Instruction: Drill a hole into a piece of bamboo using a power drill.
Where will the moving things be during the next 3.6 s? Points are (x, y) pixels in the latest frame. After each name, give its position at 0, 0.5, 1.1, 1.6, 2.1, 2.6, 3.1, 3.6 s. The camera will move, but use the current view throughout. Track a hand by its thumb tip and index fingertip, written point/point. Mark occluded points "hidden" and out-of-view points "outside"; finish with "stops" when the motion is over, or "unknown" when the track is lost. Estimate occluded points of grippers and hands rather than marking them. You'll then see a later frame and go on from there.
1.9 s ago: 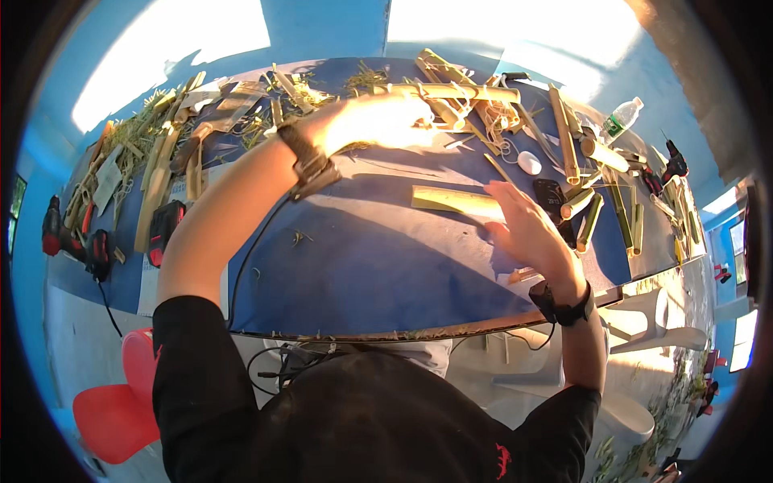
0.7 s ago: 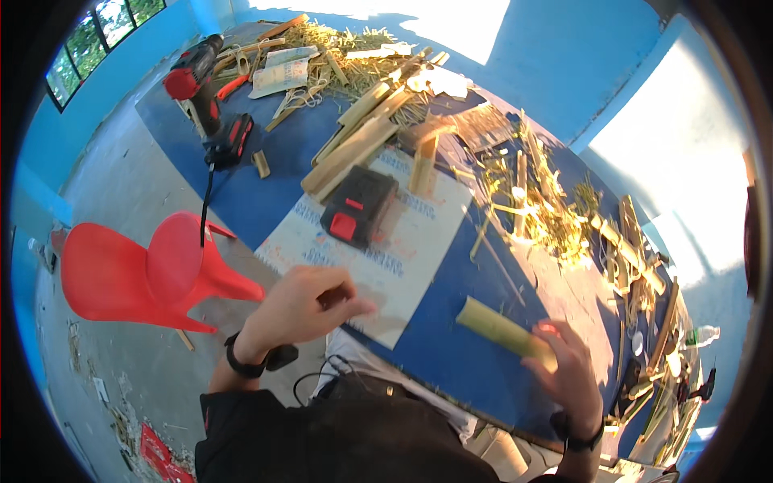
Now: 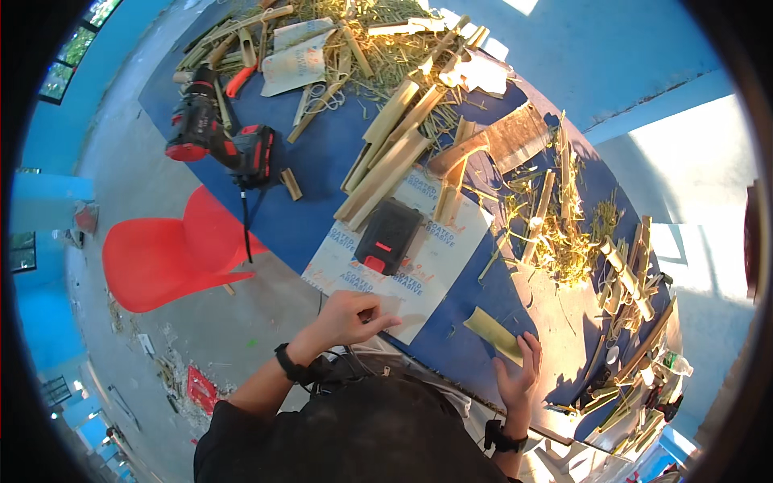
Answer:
short green bamboo piece: (496, 336) (514, 349) (514, 349) (514, 349) (514, 349) (514, 349) (514, 349) (503, 339)
gray and red cordless drill with strap: (211, 130) (211, 130) (222, 138) (209, 136) (134, 110) (648, 444) (633, 432) (571, 426)
left hand: (398, 321)/(371, 321) (327, 281)/(316, 295) (259, 154)/(251, 141) (239, 136)/(243, 147) (172, 113)/(169, 135) (539, 229)/(578, 209) (568, 408)/(595, 385) (465, 335)/(485, 309)
right hand: (497, 364)/(518, 341) (499, 376)/(511, 376) (490, 374)/(492, 385) (487, 373)/(489, 381) (484, 372)/(485, 381) (479, 400)/(519, 378) (594, 401)/(620, 369) (543, 407)/(546, 407)

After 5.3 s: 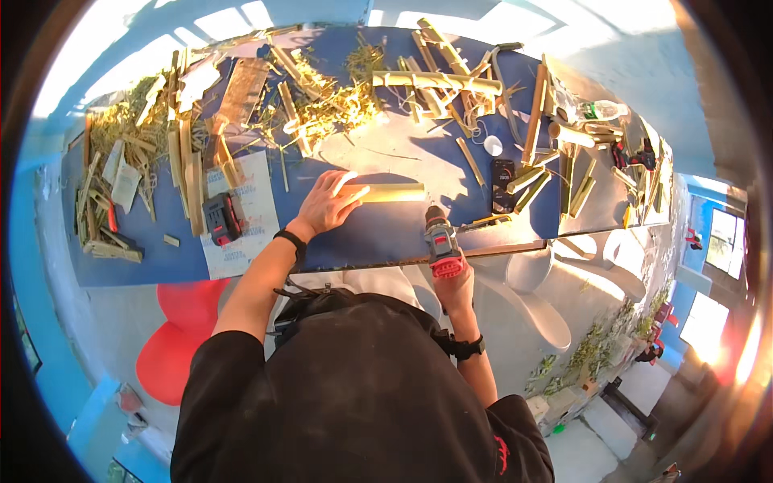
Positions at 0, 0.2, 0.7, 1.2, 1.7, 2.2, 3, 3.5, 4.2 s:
gray and red cordless drill with strap: (442, 244) (438, 244) (435, 240) (436, 236) (438, 233) (439, 233) (438, 229) (445, 225) (448, 221)
right hand: (429, 263)/(443, 255) (429, 261)/(441, 256) (430, 257)/(434, 251) (427, 251)/(435, 251) (435, 253)/(434, 242) (436, 250)/(437, 241) (433, 247)/(435, 237) (445, 244)/(446, 241) (443, 238)/(449, 236)

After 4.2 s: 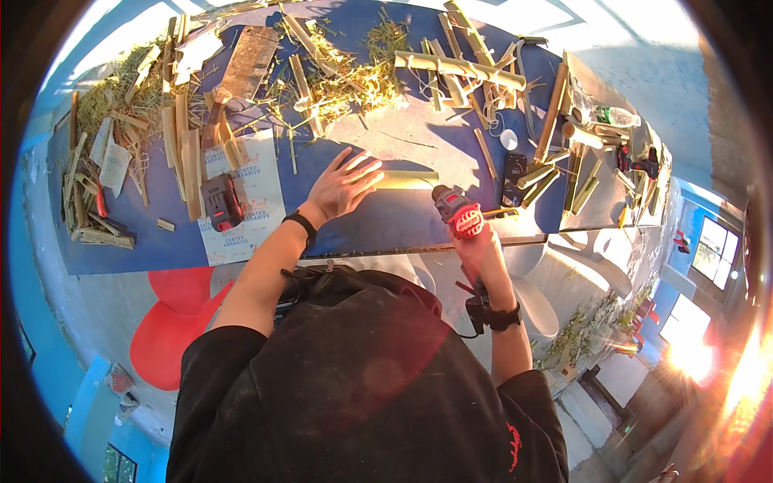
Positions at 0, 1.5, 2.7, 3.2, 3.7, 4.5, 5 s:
gray and red cordless drill with strap: (459, 213) (452, 210) (451, 215) (470, 226) (438, 227) (429, 227) (430, 227)
right hand: (454, 229)/(459, 227) (449, 228)/(453, 226) (447, 232)/(450, 225) (452, 241)/(462, 231) (430, 242)/(439, 234) (420, 242)/(436, 241) (421, 243)/(436, 242)

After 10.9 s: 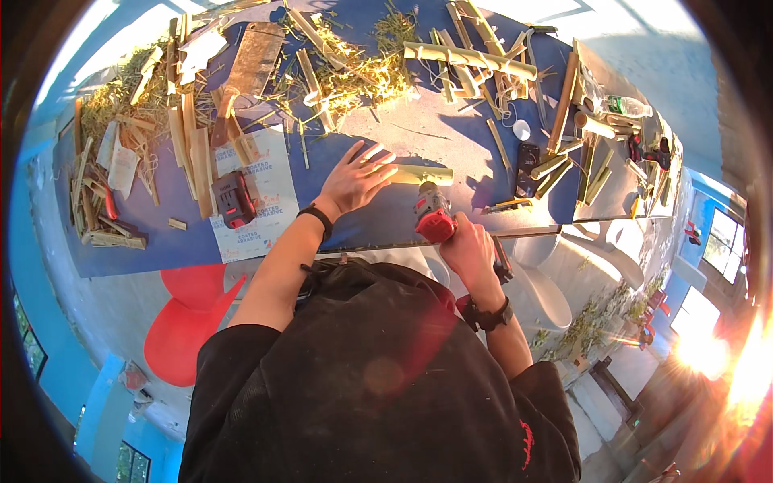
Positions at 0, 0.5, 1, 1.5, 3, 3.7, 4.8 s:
gray and red cordless drill with strap: (435, 215) (435, 216) (435, 222) (439, 241) (415, 226) stops
left hand: (387, 183)/(396, 166) (387, 182)/(396, 167) (386, 181)/(396, 166) (388, 186)/(393, 158) (368, 184)/(380, 171) stops
right hand: (443, 232)/(454, 230) (443, 232)/(454, 231) (443, 239)/(455, 237) (441, 262)/(449, 250) (419, 244)/(429, 238) stops

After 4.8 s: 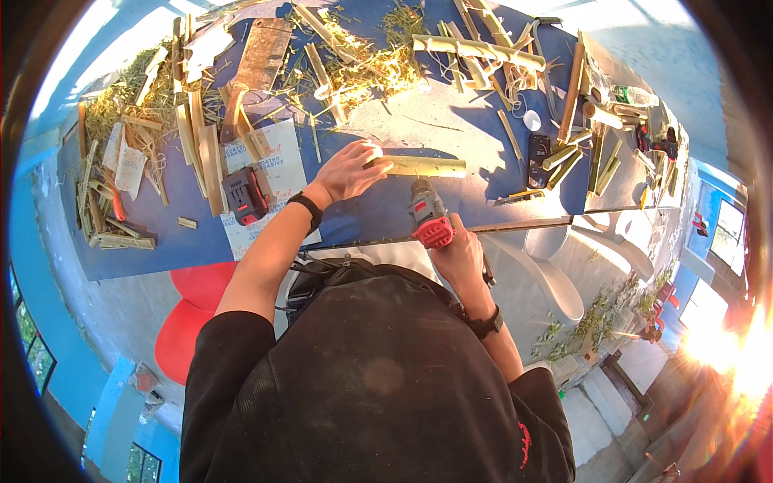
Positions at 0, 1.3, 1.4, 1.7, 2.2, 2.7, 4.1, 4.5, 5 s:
short green bamboo piece: (418, 165) (414, 160) (414, 161) (415, 163) (408, 162) (376, 168) (368, 182) (371, 180) (385, 174)
gray and red cordless drill with strap: (430, 216) (511, 259) (516, 264) (552, 280) (632, 274) (648, 204) (660, 188) stops
black and red cordless drill: (661, 144) (661, 144) (661, 144) (661, 144) (661, 144) (661, 144) (646, 137) (645, 142) (659, 171)
left hand: (381, 177)/(392, 165) (374, 182)/(379, 159) (374, 182)/(379, 159) (378, 180)/(377, 154) (368, 177)/(368, 157) (345, 180)/(348, 159) (342, 189)/(342, 177) (346, 189)/(345, 176) (358, 184)/(356, 169)
right hand: (434, 235)/(445, 226) (458, 244)/(467, 240) (462, 245)/(471, 241) (499, 241)/(503, 237) (605, 241)/(604, 244) (624, 192)/(620, 196) (646, 130)/(644, 136) (645, 130)/(644, 139) (663, 158)/(656, 159)

